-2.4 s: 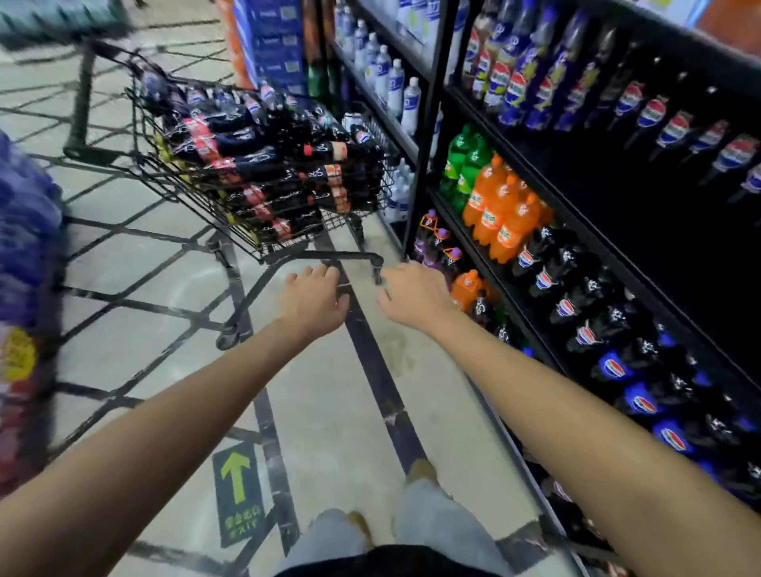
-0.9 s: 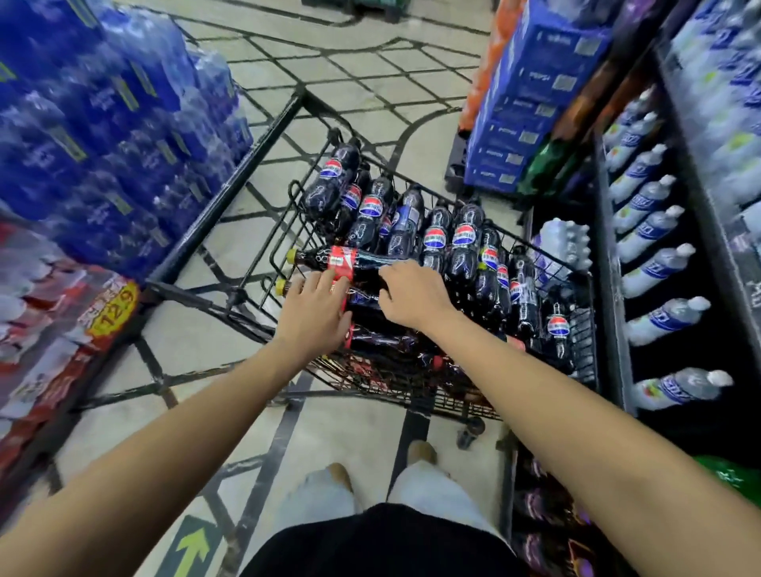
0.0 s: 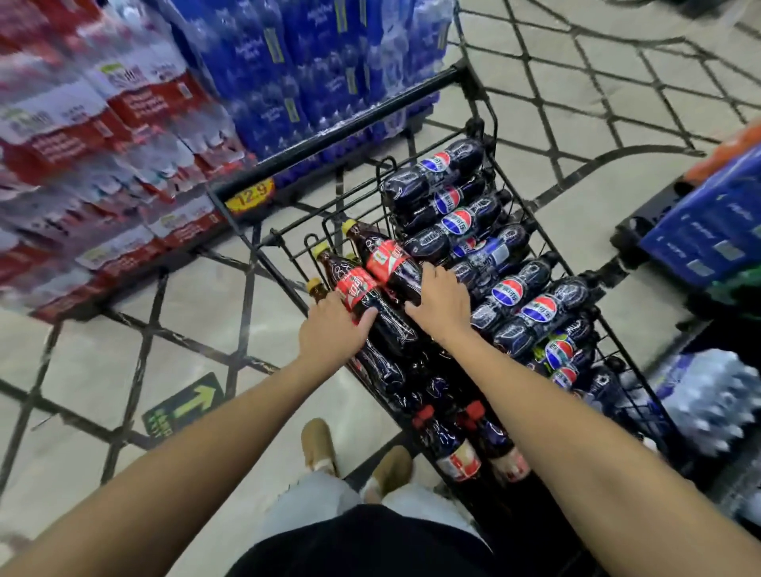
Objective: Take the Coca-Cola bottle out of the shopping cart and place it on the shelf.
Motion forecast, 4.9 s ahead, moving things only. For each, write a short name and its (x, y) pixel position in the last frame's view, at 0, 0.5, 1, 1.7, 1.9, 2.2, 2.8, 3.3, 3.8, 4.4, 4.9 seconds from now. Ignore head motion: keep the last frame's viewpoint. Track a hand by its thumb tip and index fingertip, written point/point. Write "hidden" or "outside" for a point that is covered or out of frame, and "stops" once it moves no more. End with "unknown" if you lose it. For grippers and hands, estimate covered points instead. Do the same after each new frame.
yellow-capped Coca-Cola bottle: (396, 269) (440, 258) (454, 265) (462, 364) (426, 488) outside outside hidden hidden hidden hidden
yellow-capped Coca-Cola bottle: (369, 302) (370, 296) (375, 282) (427, 322) (403, 418) outside outside hidden hidden hidden hidden
left hand: (374, 305)/(340, 308) (384, 277)/(317, 292) (394, 273)/(334, 269) (426, 330)/(435, 296) (393, 450)/(409, 436) outside outside unknown
right hand: (403, 300)/(426, 269) (437, 298)/(467, 277) (441, 304)/(477, 280) (434, 366)/(452, 386) (386, 473)/(430, 493) outside outside unknown

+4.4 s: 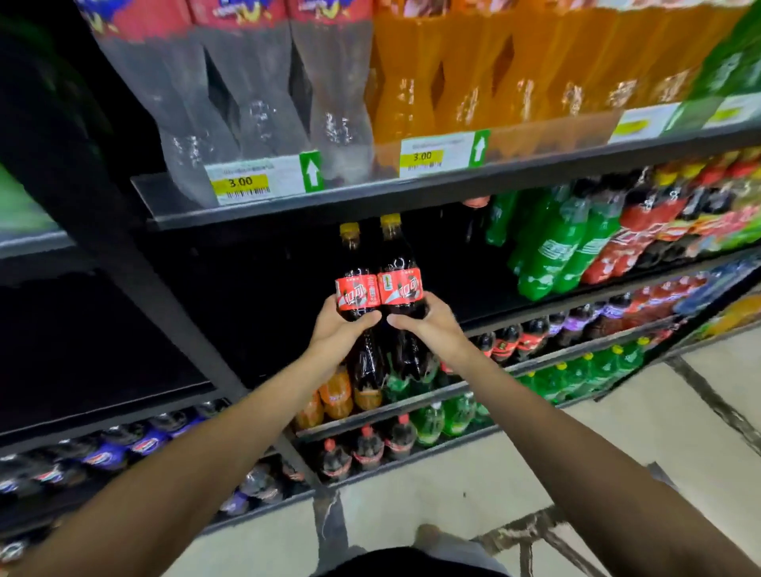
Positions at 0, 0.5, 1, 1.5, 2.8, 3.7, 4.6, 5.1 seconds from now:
yellow-capped Coca-Cola bottle: (402, 297) (387, 271) (379, 269) (372, 268) (344, 203) (342, 202) (345, 218) (345, 218)
yellow-capped Coca-Cola bottle: (359, 305) (349, 274) (344, 271) (334, 274) (314, 210) (313, 209) (313, 219) (313, 219)
left hand: (379, 314)/(360, 295) (359, 295)/(323, 267) (354, 287)/(324, 258) (345, 315)/(316, 304) (326, 247)/(301, 243) (325, 249)/(303, 249) (349, 396)/(331, 384) outside
right hand: (388, 318)/(401, 298) (368, 304)/(376, 265) (356, 297)/(376, 260) (366, 310)/(383, 289) (342, 245)/(358, 234) (343, 246)/(360, 230) (374, 376)/(380, 359) (266, 549)/(272, 519)

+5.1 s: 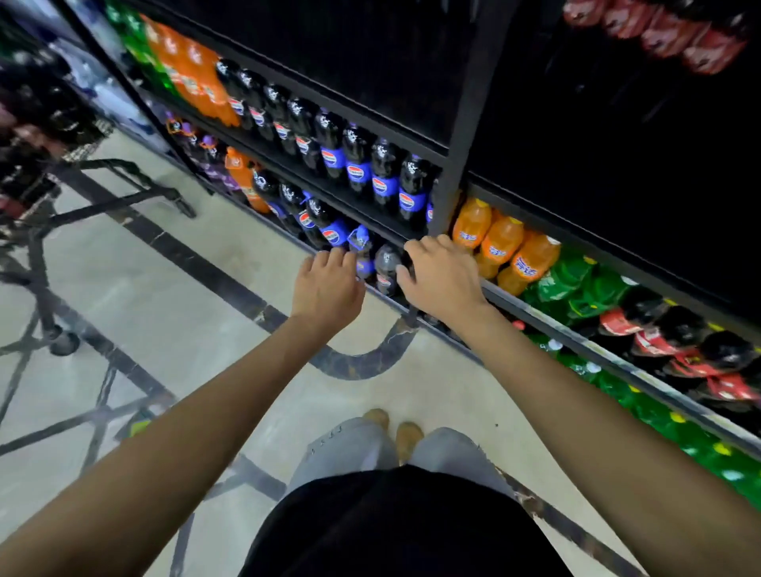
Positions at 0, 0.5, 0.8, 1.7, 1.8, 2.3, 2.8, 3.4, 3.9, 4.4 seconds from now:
left hand: (358, 279)/(347, 261) (173, 292)/(157, 283) (50, 252)/(39, 249) outside outside outside outside outside outside outside
right hand: (401, 263)/(413, 256) (197, 261)/(208, 249) (61, 216)/(78, 208) outside outside outside outside outside outside outside

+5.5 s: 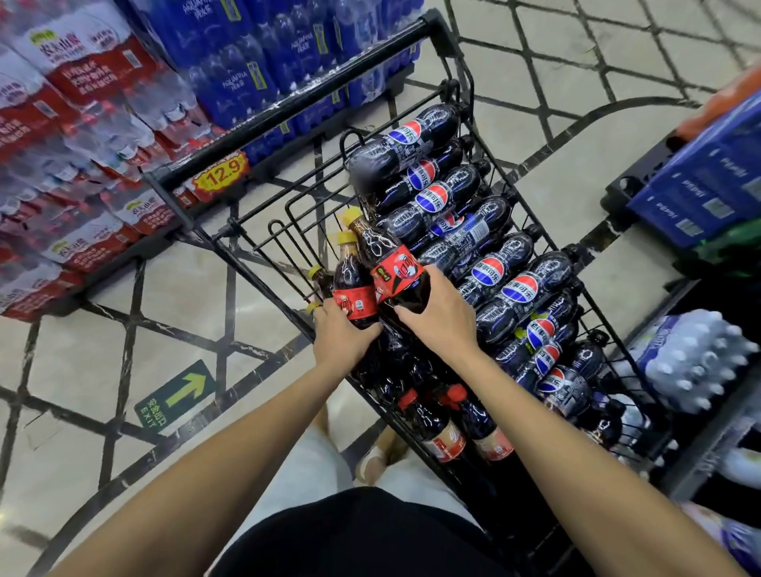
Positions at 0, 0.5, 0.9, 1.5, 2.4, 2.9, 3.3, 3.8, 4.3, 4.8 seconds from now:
yellow-capped Coca-Cola bottle: (400, 276) (413, 293) (409, 357) outside hidden hidden hidden hidden hidden hidden
yellow-capped Coca-Cola bottle: (357, 306) (363, 282) (374, 320) outside outside hidden hidden hidden hidden hidden
left hand: (381, 322)/(340, 304) (383, 308)/(353, 277) (379, 353)/(377, 303) outside outside unknown
right hand: (395, 305)/(417, 278) (392, 319)/(433, 301) (380, 355)/(429, 374) outside outside unknown

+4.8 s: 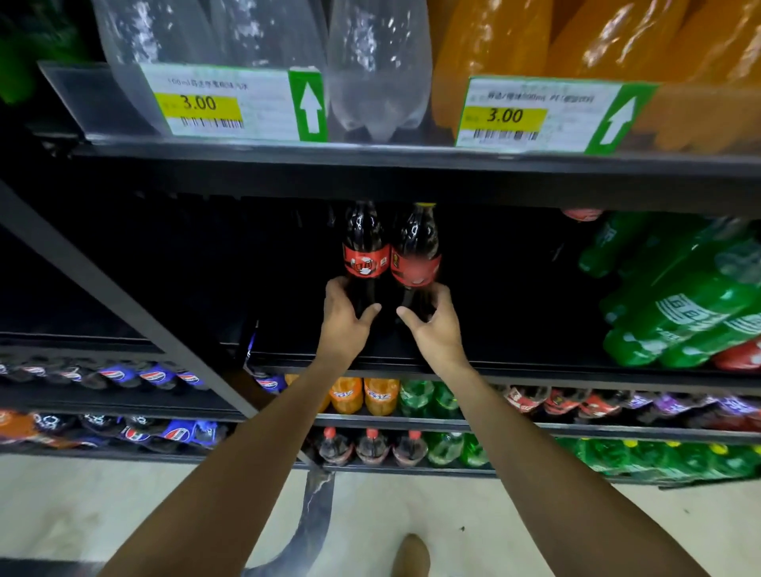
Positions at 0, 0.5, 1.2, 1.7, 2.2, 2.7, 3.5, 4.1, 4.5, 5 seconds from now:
yellow-capped Coca-Cola bottle: (415, 269) (345, 225) (320, 193) (320, 190) (319, 194) (319, 194) (319, 194) hidden hidden hidden
yellow-capped Coca-Cola bottle: (366, 262) (300, 224) (279, 193) (278, 194) (274, 199) (274, 199) (274, 199) hidden hidden hidden
left hand: (376, 305)/(347, 281) (318, 268)/(293, 251) (300, 236)/(273, 226) (299, 236)/(268, 219) (319, 284)/(290, 262) (303, 390)/(290, 359) outside outside outside outside
right hand: (399, 308)/(420, 283) (339, 267)/(361, 246) (317, 236)/(341, 221) (318, 234)/(341, 217) (343, 280)/(355, 258) (334, 396)/(349, 374) outside outside outside outside

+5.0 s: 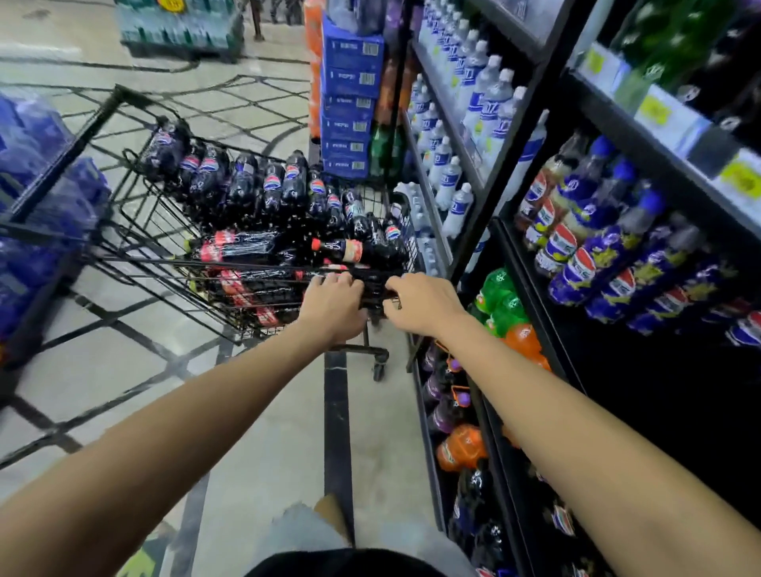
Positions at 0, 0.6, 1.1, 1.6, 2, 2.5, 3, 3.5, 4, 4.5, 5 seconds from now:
red-capped cola bottle with beige label: (354, 251) (354, 251) (354, 251) (354, 255) (361, 255) (367, 221) (379, 200) (421, 300) outside hidden hidden
red-capped cola bottle with beige label: (339, 276) (339, 276) (339, 276) (336, 278) (344, 268) (342, 233) (346, 206) (382, 288) (462, 553) outside hidden
left hand: (365, 304)/(355, 287) (350, 253)/(339, 249) (329, 262)/(318, 263) (337, 284)/(320, 273) (343, 274)/(328, 262) (335, 244)/(330, 221) (338, 217)/(338, 187) (365, 296)/(388, 266) (435, 553)/(479, 507) outside unknown
right hand: (385, 295)/(390, 284) (366, 239)/(369, 237) (365, 248)/(368, 240) (361, 265)/(364, 249) (368, 266)/(370, 250) (370, 236)/(378, 232) (374, 217)/(384, 208) (405, 321)/(424, 311) outside outside unknown

